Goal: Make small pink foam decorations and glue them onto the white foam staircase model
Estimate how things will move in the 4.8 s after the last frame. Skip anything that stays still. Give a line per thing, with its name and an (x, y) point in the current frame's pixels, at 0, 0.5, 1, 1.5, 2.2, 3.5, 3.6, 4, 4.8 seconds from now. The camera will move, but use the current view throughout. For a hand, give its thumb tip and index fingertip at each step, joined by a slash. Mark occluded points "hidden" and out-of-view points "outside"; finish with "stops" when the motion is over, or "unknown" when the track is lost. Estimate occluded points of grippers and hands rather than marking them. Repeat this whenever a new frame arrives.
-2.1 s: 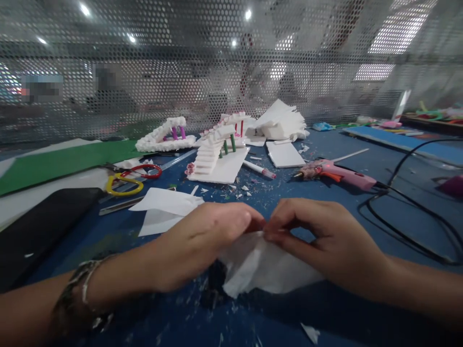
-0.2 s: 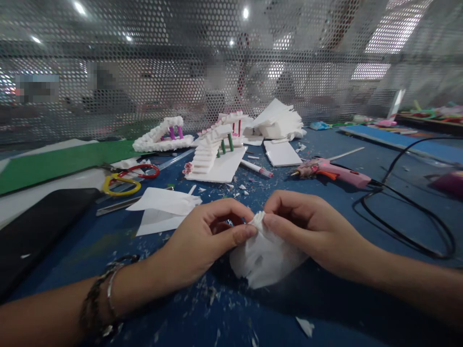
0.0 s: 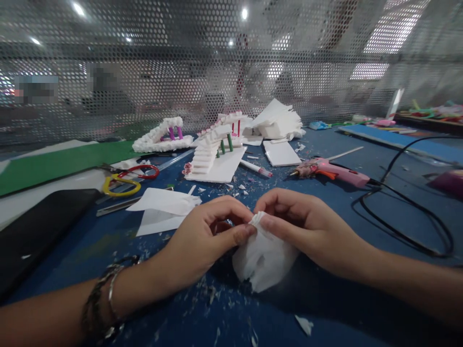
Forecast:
white tissue paper sheet: (263, 255) (262, 257) (265, 260) (270, 265) (267, 267) (261, 267) (262, 269) (261, 263) (261, 268)
left hand: (250, 228)/(251, 233) (249, 226)/(248, 226) (249, 226)/(244, 223) (247, 229)/(253, 232) (253, 236)/(250, 235) (249, 237)/(248, 237) (250, 238)/(248, 239) (247, 227)/(245, 227) (252, 235)/(247, 231)
right hand: (251, 221)/(252, 226) (250, 224)/(254, 224) (250, 231)/(258, 231) (257, 230)/(263, 239) (260, 229)/(263, 230) (251, 232)/(247, 221) (252, 233)/(249, 228) (255, 225)/(247, 213) (251, 234)/(251, 230)

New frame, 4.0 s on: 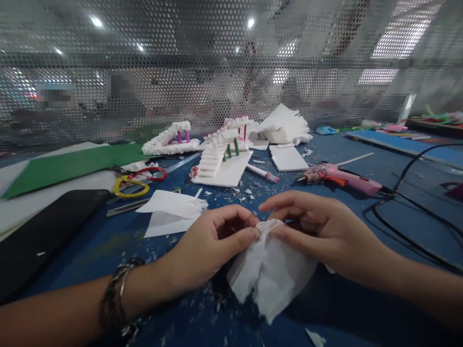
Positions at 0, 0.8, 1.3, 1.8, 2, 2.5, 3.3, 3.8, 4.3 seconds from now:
white tissue paper sheet: (270, 271) (270, 276) (274, 279) (260, 255) (267, 255) (274, 264) (274, 271) (270, 270) (270, 276)
left hand: (256, 233)/(253, 233) (261, 242)/(255, 237) (261, 237)/(255, 237) (252, 221)/(249, 221) (252, 219)/(248, 219) (254, 227)/(252, 228) (259, 230)/(254, 230) (258, 228)/(254, 229) (259, 235)/(259, 239)
right hand: (264, 232)/(255, 219) (260, 240)/(260, 236) (260, 237)/(265, 240) (257, 244)/(255, 230) (259, 239)/(263, 241) (256, 244)/(263, 255) (259, 245)/(266, 246) (267, 236)/(259, 233) (264, 244)/(263, 247)

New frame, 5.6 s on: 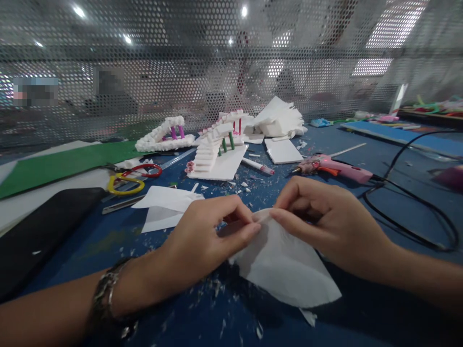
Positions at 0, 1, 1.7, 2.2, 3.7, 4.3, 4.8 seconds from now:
white tissue paper sheet: (281, 260) (272, 263) (258, 256) (258, 259) (268, 260) (265, 277) (257, 292)
left hand: (251, 225)/(243, 237) (247, 225)/(234, 245) (249, 226)/(245, 251) (251, 230)/(246, 253) (252, 234)/(258, 235) (254, 253)/(248, 255) (262, 269)/(249, 267)
right hand: (262, 216)/(275, 222) (262, 240)/(252, 209) (264, 235)/(259, 235) (259, 228)/(260, 232) (267, 241)/(267, 246) (268, 264)/(263, 270) (269, 291)/(262, 292)

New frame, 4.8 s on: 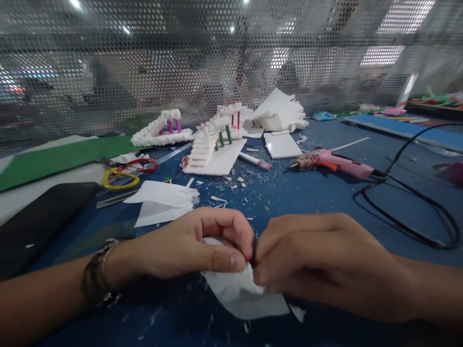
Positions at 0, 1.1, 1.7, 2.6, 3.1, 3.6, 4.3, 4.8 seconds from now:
white tissue paper sheet: (242, 288) (246, 287) (250, 248) (240, 233) (236, 251) (238, 270) (244, 265) (244, 259)
left hand: (247, 266)/(237, 263) (255, 262)/(245, 256) (248, 242)/(250, 238) (241, 216)/(241, 217) (244, 225)/(243, 224) (246, 233)/(251, 217) (247, 232)/(242, 234) (245, 223)/(244, 232)
right hand: (256, 287)/(248, 288) (253, 273)/(246, 278) (254, 240)/(251, 242) (257, 246)/(239, 240) (256, 229)/(251, 233) (255, 240)/(251, 232) (248, 237)/(256, 241) (251, 229)/(256, 233)

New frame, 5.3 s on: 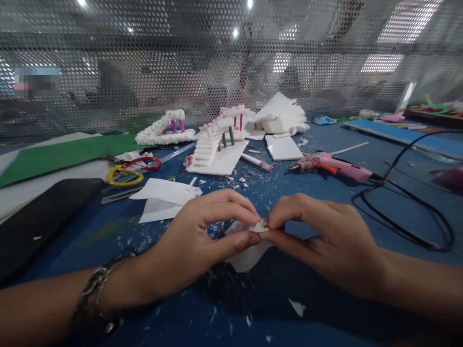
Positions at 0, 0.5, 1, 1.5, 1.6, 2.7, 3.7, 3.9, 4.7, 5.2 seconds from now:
white tissue paper sheet: (249, 251) (248, 248) (250, 244) (247, 244) (244, 242) (249, 240) (258, 250) (256, 250) (253, 241) (255, 231)
left hand: (250, 235)/(257, 234) (243, 227)/(255, 231) (243, 224)/(250, 229) (237, 223)/(240, 221) (239, 220)/(242, 219) (77, 211)/(68, 187) (244, 249)/(250, 233) (238, 246)/(247, 239) (244, 235)/(240, 241) (254, 246)/(240, 223)
right hand: (258, 230)/(265, 239) (252, 236)/(257, 227) (252, 246)/(244, 220) (254, 230)/(252, 228) (256, 228)/(254, 226) (254, 224)/(254, 235) (248, 224)/(250, 231) (249, 225)/(246, 230) (242, 265)/(237, 235) (260, 234)/(240, 233)

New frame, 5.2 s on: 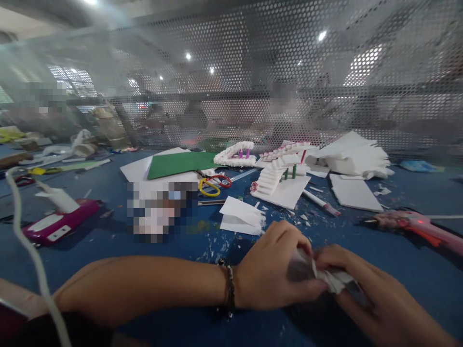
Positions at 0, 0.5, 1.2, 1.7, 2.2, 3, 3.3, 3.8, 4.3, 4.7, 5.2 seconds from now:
white tissue paper sheet: (326, 279) (325, 291) (321, 276) (317, 305) (317, 301) (316, 305) (312, 311) (294, 293) (288, 275) (292, 284) (307, 274)
left hand: (325, 292)/(308, 264) (316, 276)/(301, 292) (292, 231)/(282, 233) (323, 298)/(307, 284) (313, 270)/(302, 266) (323, 289)/(310, 269) (312, 287)/(306, 263) (296, 269)/(283, 269) (289, 259)/(285, 255) (290, 248)/(286, 254) (282, 238)/(279, 222)
right hand: (327, 283)/(309, 273) (325, 277)/(314, 285) (337, 265)/(339, 291) (320, 287)/(322, 304) (318, 276)/(324, 298) (315, 274)/(320, 296) (312, 267)/(309, 282) (298, 253)/(306, 271) (302, 264)/(304, 281) (293, 253)/(293, 257) (291, 234)/(281, 220)

